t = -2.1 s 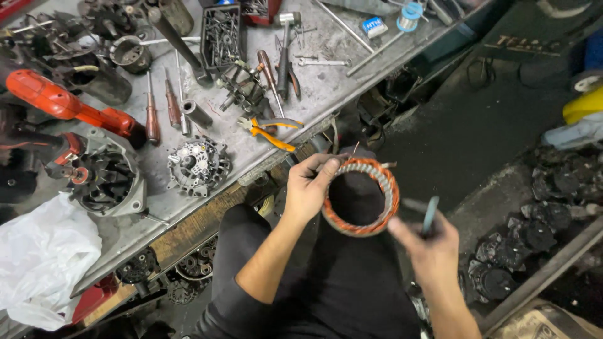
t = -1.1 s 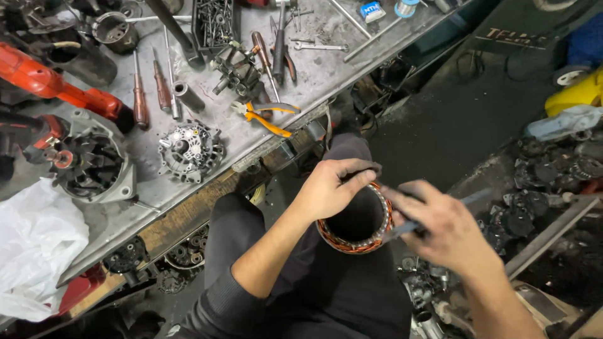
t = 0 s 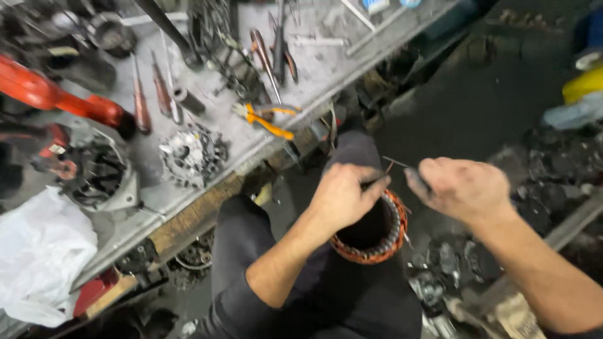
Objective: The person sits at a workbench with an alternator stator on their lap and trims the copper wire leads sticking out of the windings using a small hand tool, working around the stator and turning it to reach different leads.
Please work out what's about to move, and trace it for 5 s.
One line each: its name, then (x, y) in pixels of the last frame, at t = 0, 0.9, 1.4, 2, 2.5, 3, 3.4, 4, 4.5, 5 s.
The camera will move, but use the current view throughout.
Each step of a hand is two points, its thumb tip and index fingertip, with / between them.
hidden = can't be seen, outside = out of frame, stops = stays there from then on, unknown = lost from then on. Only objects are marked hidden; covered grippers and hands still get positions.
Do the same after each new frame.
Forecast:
copper-wound alternator stator: (368, 226) (367, 229) (368, 229) (359, 233) (352, 233) (357, 233) (357, 234) (356, 228) (355, 231) (356, 233)
hacksaw blade: (447, 177) (454, 186) (444, 189) (431, 188) (428, 185) (439, 172) (438, 187) (442, 164) (432, 180) (433, 187)
left hand: (386, 179)/(385, 175) (386, 183)/(383, 179) (383, 184)/(379, 179) (371, 207)/(372, 202) (363, 206)/(368, 199) (372, 201)/(375, 192) (374, 199)/(376, 190) (374, 194)/(377, 184) (374, 195)/(376, 187) (378, 199)/(378, 193)
right hand: (415, 159)/(445, 175) (406, 168)/(435, 185) (400, 175)/(431, 184) (390, 175)/(416, 176) (386, 181)/(413, 182) (398, 170)/(424, 173) (391, 176)/(420, 179) (409, 167)/(441, 173) (395, 179)/(423, 185) (401, 179)/(428, 190)

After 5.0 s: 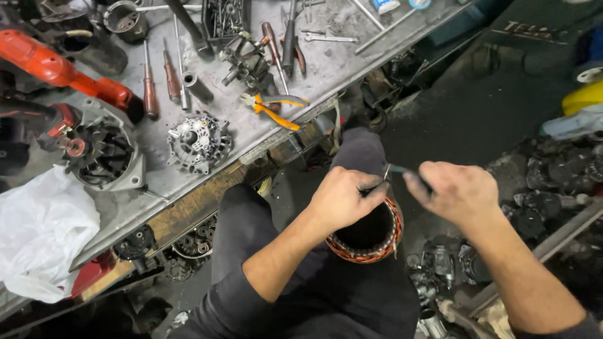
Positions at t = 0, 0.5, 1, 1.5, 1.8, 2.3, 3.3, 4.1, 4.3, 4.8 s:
copper-wound alternator stator: (365, 226) (372, 234) (370, 227) (372, 233) (369, 236) (372, 241) (366, 232) (353, 228) (350, 228) (365, 238)
hacksaw blade: (443, 185) (447, 192) (437, 189) (439, 204) (431, 202) (445, 195) (442, 194) (430, 209) (422, 238) (454, 260)
left hand: (389, 193)/(388, 188) (389, 194)/(387, 192) (384, 194)/(383, 187) (378, 196)/(380, 189) (372, 200)/(379, 196) (379, 203)/(381, 196) (377, 187)/(382, 180) (360, 211)/(358, 188) (348, 199)/(354, 183) (359, 203)/(377, 196)
right hand: (412, 175)/(438, 188) (418, 175)/(441, 186) (398, 171)/(427, 181) (402, 180)/(426, 187) (392, 180)/(413, 182) (393, 184)/(422, 187) (418, 180)/(415, 164) (411, 204)/(418, 196) (396, 251)/(391, 218) (383, 269)/(380, 259)

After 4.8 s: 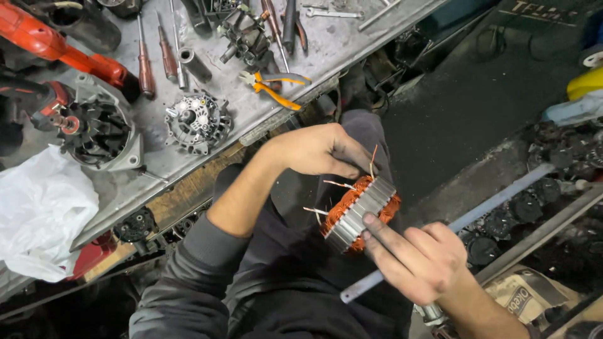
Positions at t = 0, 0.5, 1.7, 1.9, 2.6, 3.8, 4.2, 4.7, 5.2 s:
copper-wound alternator stator: (359, 214) (370, 209) (370, 215) (373, 215) (375, 218) (364, 201) (361, 204) (362, 205) (360, 212)
hacksaw blade: (448, 233) (447, 237) (488, 242) (489, 242) (480, 275) (461, 174) (443, 199) (455, 202) (467, 189)
left hand: (353, 180)/(372, 173) (388, 172)/(381, 167) (417, 219)/(411, 207) (417, 219)/(411, 213) (430, 231)/(422, 215) (392, 175)/(378, 177) (386, 180)/(376, 179) (393, 180)/(375, 180) (394, 184)/(375, 189)
right hand: (376, 243)/(373, 233) (421, 253)/(414, 224) (470, 226)/(473, 226) (464, 221)/(475, 229) (470, 231)/(485, 255) (426, 164)/(446, 182) (416, 168)/(438, 180) (427, 157)/(452, 179) (443, 159)/(467, 182)

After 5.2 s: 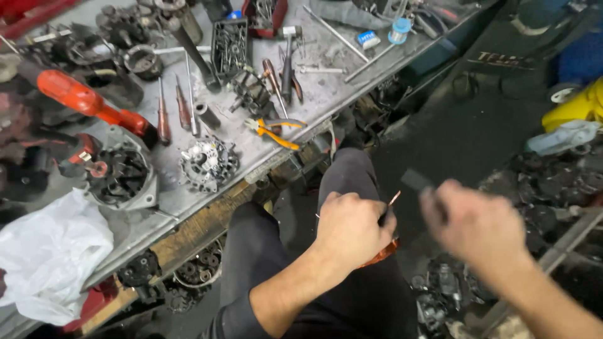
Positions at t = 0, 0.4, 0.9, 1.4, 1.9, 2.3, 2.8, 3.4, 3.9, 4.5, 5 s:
copper-wound alternator stator: (363, 239) (360, 226) (338, 221) (334, 223) (332, 223) (336, 221) (324, 219) (330, 227) (331, 229) (335, 229) (333, 234)
hacksaw blade: (456, 209) (439, 207) (408, 197) (392, 190) (392, 192) (398, 186) (390, 185) (401, 169) (397, 194) (407, 190) (393, 209)
left hand: (390, 210)/(374, 217) (383, 207)/(374, 202) (349, 191)/(350, 188) (341, 194)/(341, 194) (337, 190)/(339, 191) (338, 183)/(339, 182) (328, 187)/(324, 180) (334, 199)/(334, 196) (339, 200)/(336, 198) (339, 202)/(335, 199) (338, 208)/(334, 205)
right hand: (430, 184)/(454, 203) (402, 197)/(427, 206) (375, 193)/(394, 197) (360, 185)/(374, 181) (358, 186)/(376, 187) (362, 174)/(382, 183) (373, 177)/(371, 166) (365, 165)/(387, 179) (356, 185)/(383, 191) (368, 176)/(390, 188) (353, 200)/(374, 201)

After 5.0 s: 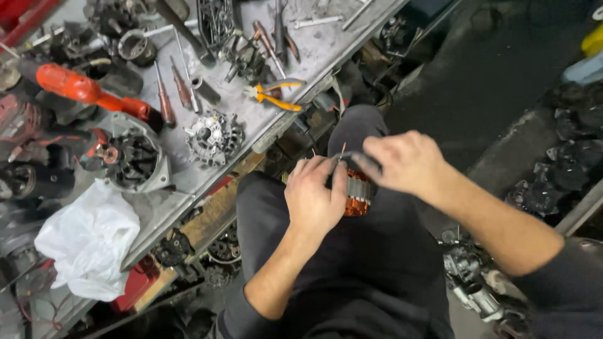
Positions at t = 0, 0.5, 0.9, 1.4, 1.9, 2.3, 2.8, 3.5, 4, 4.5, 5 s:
copper-wound alternator stator: (339, 191) (345, 192) (345, 197) (345, 194) (336, 199) (336, 200) (340, 187) (334, 181) (332, 189) (351, 176) (337, 183)
hacksaw blade: (400, 163) (425, 164) (413, 163) (419, 169) (427, 180) (432, 187) (434, 157) (395, 150) (482, 200) (461, 213) (400, 147)
left hand: (343, 165)/(340, 163) (353, 174)/(349, 167) (351, 175)/(348, 164) (362, 180)/(357, 165) (366, 183)/(360, 170) (365, 182)/(359, 168) (356, 167)/(352, 159) (332, 159)/(331, 151) (326, 171)/(321, 161) (355, 154)/(357, 147) (352, 148)/(354, 135)
right hand: (358, 157)/(381, 156) (377, 147)/(401, 154) (372, 160)/(395, 163) (381, 165)/(404, 169) (395, 171)/(419, 180) (406, 155)/(431, 172) (409, 137)/(424, 155) (363, 151)/(381, 154) (468, 190)/(465, 185) (442, 198)/(437, 185) (366, 143)/(369, 126)

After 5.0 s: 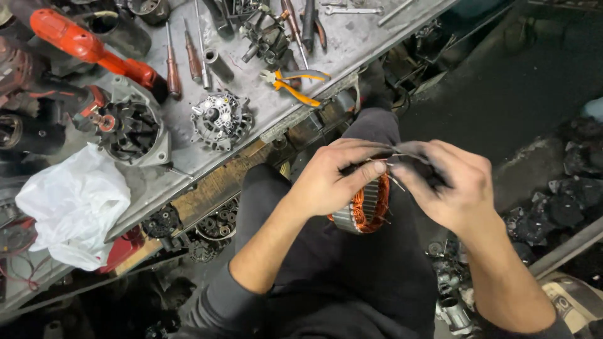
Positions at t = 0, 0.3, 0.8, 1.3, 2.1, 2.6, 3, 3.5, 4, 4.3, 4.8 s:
copper-wound alternator stator: (358, 201) (361, 201) (363, 199) (366, 202) (375, 207) (381, 204) (385, 204) (389, 208) (393, 204) stops
hacksaw blade: (437, 175) (433, 149) (465, 164) (469, 169) (497, 173) (497, 165) (482, 186) (491, 178) (511, 171) (512, 175) (532, 172)
left hand: (381, 165)/(385, 149) (389, 178)/(392, 163) (386, 171)/(391, 160) (388, 172)/(394, 160) (410, 174)/(419, 154) (409, 171)/(415, 161) (414, 175)/(416, 167) (420, 181)/(422, 170) (422, 190)/(427, 174) (418, 182)/(421, 168) (420, 184)/(423, 170)
right hand: (398, 162)/(406, 145) (390, 142)/(396, 133) (414, 146)/(445, 159) (419, 155)/(455, 169) (463, 160)/(461, 141) (452, 150)/(473, 168) (447, 155)/(472, 171) (456, 156)/(481, 176) (476, 151)/(497, 171) (458, 158)/(482, 180) (459, 158)/(485, 178)

